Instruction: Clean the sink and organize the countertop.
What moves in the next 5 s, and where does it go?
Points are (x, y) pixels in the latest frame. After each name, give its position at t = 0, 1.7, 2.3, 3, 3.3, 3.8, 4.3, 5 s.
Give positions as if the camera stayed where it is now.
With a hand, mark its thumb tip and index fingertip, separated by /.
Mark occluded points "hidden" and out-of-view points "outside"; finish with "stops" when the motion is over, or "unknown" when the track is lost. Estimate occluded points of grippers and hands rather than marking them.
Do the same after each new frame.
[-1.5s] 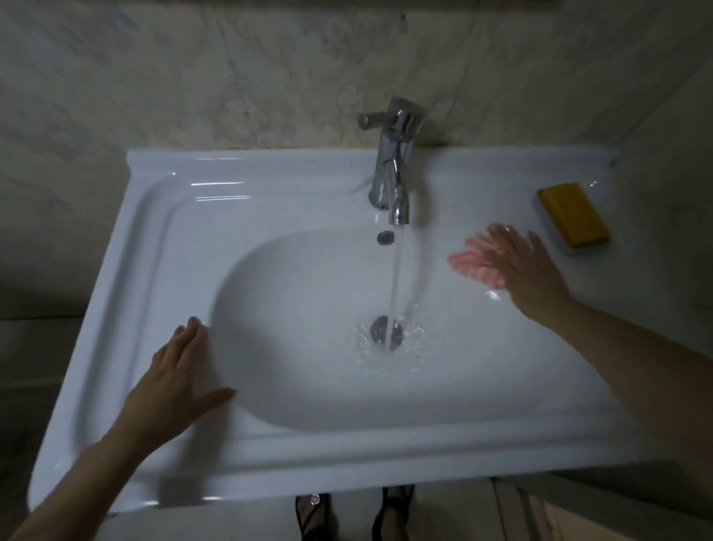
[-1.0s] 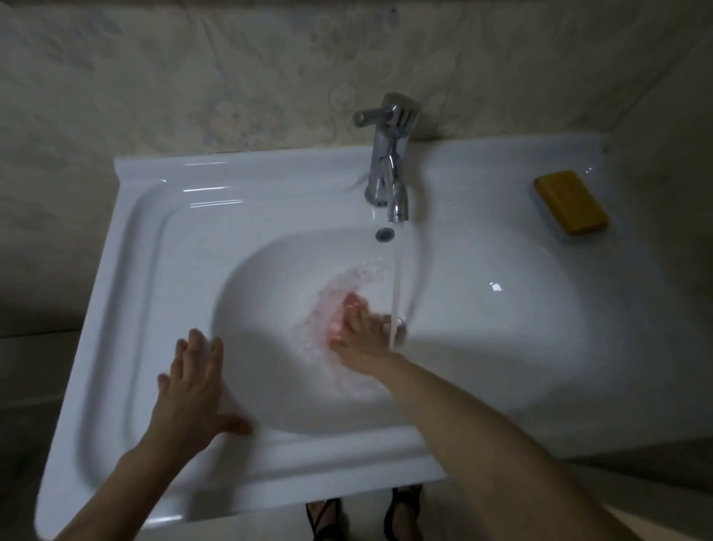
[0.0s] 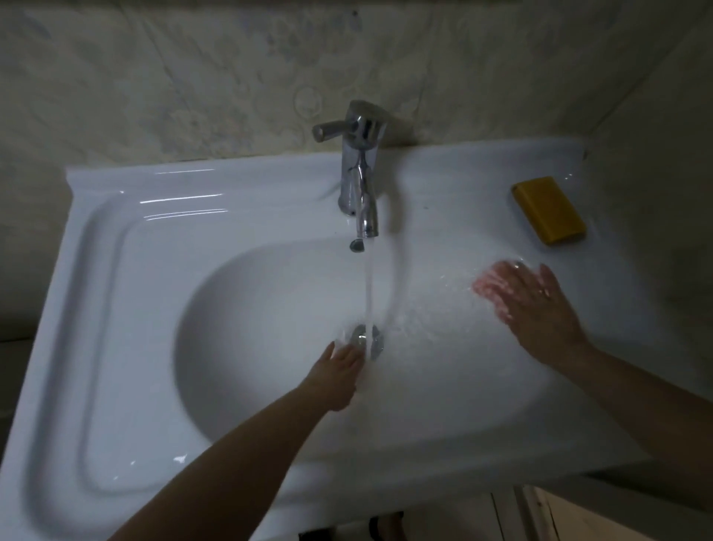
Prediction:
pink and white striped cloth: (496, 288) (443, 267) (373, 367) (308, 443) (465, 379) (489, 373) (497, 362) (406, 384)
chrome faucet lever: (332, 129) (336, 127) (339, 132) (333, 131) (338, 130) (337, 130) (335, 133) (325, 151)
left hand: (341, 418)/(341, 377) (340, 127)/(330, 117) (315, 188)/(337, 123) (320, 183)/(327, 125) (312, 168)/(333, 119) (318, 172)/(334, 117) (306, 173)/(334, 116) (268, 319)/(277, 312)
right hand: (502, 304)/(487, 280) (449, 264)/(442, 259) (374, 384)/(368, 355) (291, 452)/(312, 436) (460, 384)/(453, 365) (381, 361)/(377, 331) (430, 363)/(425, 346) (376, 372)/(381, 378)

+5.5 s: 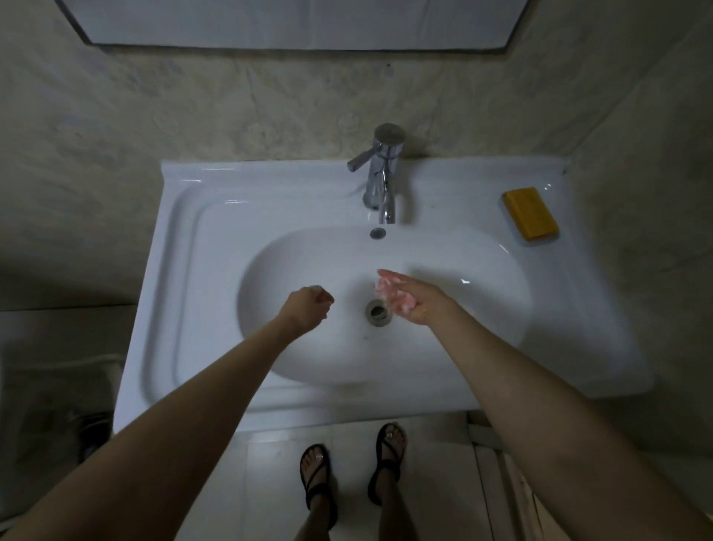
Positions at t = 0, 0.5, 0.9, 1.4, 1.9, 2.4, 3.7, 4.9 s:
pink and white striped cloth: (396, 294) (407, 280) (407, 276) (408, 272) (414, 269) (424, 209) (449, 220) (494, 181)
left hand: (325, 303)/(329, 303) (323, 298)/(331, 301) (326, 295)/(336, 297) (365, 284)/(376, 282) (388, 283)/(393, 279) (452, 236)/(394, 206) (366, 213)/(378, 214) (486, 137)/(501, 114)
right hand: (383, 286)/(380, 278) (403, 258)/(408, 264) (411, 252)/(413, 260) (425, 239)/(416, 252) (432, 244)/(426, 251) (431, 181)/(402, 189) (465, 187)/(463, 198) (505, 163)/(521, 160)

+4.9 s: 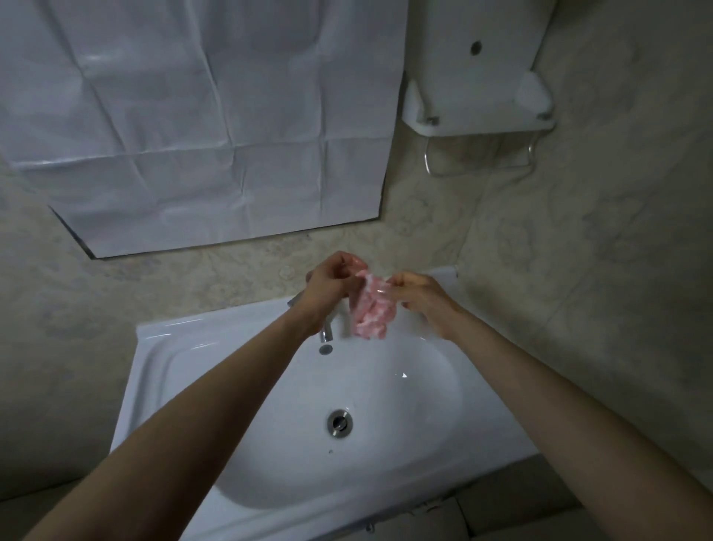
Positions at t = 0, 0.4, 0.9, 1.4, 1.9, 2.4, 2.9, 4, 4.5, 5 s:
pink and white striped cloth: (372, 305) (398, 298) (390, 293) (378, 282) (390, 262) (438, 269) (505, 166) (481, 182) stops
left hand: (360, 280)/(362, 269) (380, 282)/(362, 279) (353, 286)/(345, 284) (336, 270)/(327, 269) (346, 267)/(341, 271) (386, 244)/(387, 252) (460, 180)/(453, 150) (418, 245)/(430, 210) (371, 389)/(378, 368) (374, 388)/(383, 367)
right hand: (376, 293)/(384, 290) (403, 272)/(408, 263) (403, 279)/(411, 274) (420, 270)/(416, 266) (427, 266)/(431, 273) (482, 242)/(481, 243) (515, 162)/(524, 141) (485, 238)/(500, 224) (434, 332)/(465, 304) (426, 334)/(461, 311)

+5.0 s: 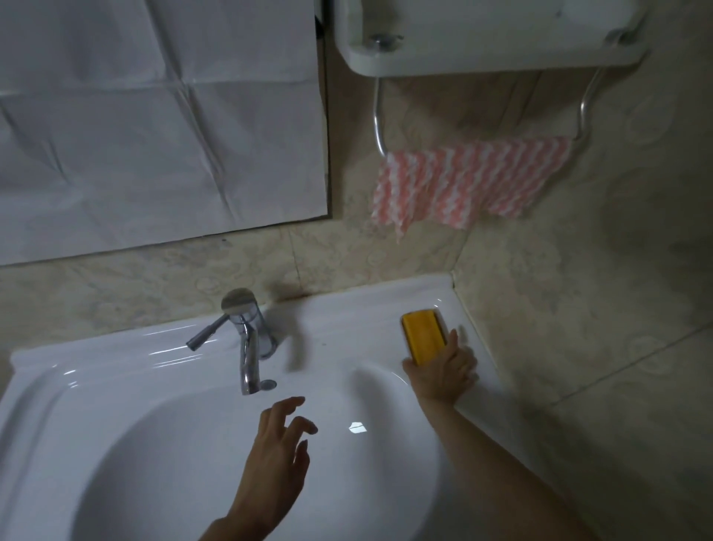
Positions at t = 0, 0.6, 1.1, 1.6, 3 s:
yellow soap bar in a dish: (424, 337) (427, 340) (549, 120) outside outside
chrome faucet lever: (207, 332) (207, 332) (207, 332) (207, 332) (210, 316)
left hand: (309, 465)/(319, 442) (307, 433)/(318, 415) (316, 381)/(315, 363) (221, 344)/(232, 325) (195, 378)/(192, 317)
right hand: (401, 369)/(451, 339) (408, 367)/(457, 321) (521, 214)/outside (524, 37)/outside (223, 381)/(221, 335)

